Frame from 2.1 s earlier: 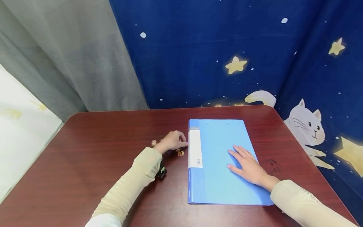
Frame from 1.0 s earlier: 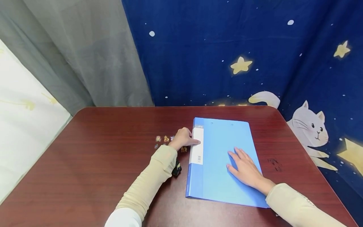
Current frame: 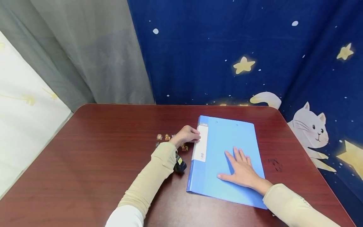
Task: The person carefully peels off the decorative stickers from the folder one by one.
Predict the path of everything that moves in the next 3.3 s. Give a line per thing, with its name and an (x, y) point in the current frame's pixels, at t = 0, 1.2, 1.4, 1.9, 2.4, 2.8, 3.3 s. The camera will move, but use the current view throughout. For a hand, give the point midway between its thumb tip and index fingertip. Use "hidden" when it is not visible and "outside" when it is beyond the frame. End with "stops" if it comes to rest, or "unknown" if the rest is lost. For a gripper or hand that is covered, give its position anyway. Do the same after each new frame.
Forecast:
blue plastic folder: (227, 157) (223, 157) (224, 157) (226, 155) (225, 150) (228, 149) (240, 149)
left hand: (198, 138) (191, 136) (192, 135) (195, 131) (202, 122) (214, 113) (244, 111)
right hand: (219, 164) (215, 166) (218, 167) (220, 164) (217, 158) (219, 141) (252, 113)

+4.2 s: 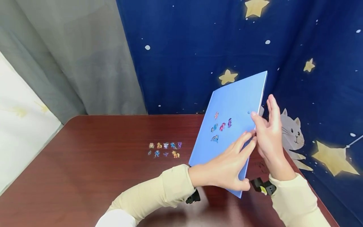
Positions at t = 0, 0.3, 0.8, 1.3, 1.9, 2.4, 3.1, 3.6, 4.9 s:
blue plastic folder: hidden (231, 132) (232, 140) (232, 147) (230, 161) (225, 169) (221, 168) (220, 169) (218, 168)
purple pony sticker: hidden (233, 127) (236, 135) (238, 144) (237, 155) (233, 163) (229, 161) stops
bright pink pony sticker: hidden (225, 128) (227, 137) (229, 144) (229, 156) (225, 164) (221, 163) stops

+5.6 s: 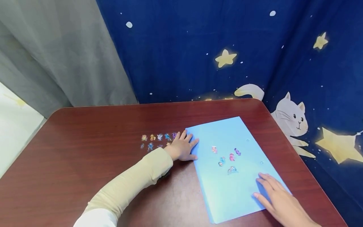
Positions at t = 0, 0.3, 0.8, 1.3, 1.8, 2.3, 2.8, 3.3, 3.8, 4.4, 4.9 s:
blue plastic folder: (230, 164) (239, 168) (241, 169) (228, 168) (227, 168) (227, 165) (229, 165) (226, 163) (222, 159) stops
purple pony sticker: (238, 152) (239, 152) (233, 153) (219, 155) (218, 155) (216, 154) (214, 159) (214, 160) (211, 156) stops
bright pink pony sticker: (232, 158) (236, 160) (237, 161) (227, 160) (226, 159) (224, 157) (223, 157) (221, 157) (218, 153) stops
left hand: (195, 149) (195, 165) (200, 207) unknown
right hand: (251, 190) (261, 178) (252, 154) (230, 144) (237, 144) (250, 158) (240, 141) (234, 136) (239, 154) (238, 162) (237, 163)

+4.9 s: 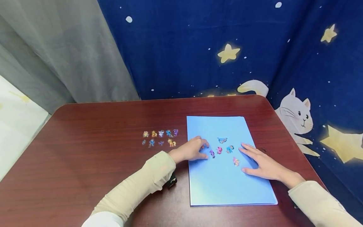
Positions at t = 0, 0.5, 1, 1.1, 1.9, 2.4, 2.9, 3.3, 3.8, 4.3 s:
purple pony sticker: (212, 154) (212, 154) (212, 155) (212, 155) (212, 155) (212, 155) (212, 153) (189, 154) (154, 154) (143, 154)
left hand: (206, 153) (210, 153) (210, 154) (210, 154) (209, 152) (209, 151) (206, 152) (183, 153) (148, 153) (137, 154)
right hand: (238, 160) (233, 163) (229, 168) (229, 169) unknown

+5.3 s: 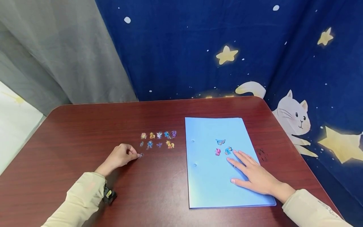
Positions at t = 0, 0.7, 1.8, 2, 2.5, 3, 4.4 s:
left hand: (133, 156) (137, 153) (212, 147) (215, 148) stops

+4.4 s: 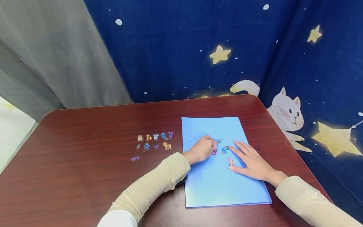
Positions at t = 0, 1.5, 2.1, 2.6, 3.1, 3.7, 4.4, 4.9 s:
bright pink pony sticker: (214, 152) (152, 152) (148, 158) stops
left hand: (212, 148) (146, 151) (141, 158) (140, 159) (141, 159) (165, 149) (211, 143) (214, 142)

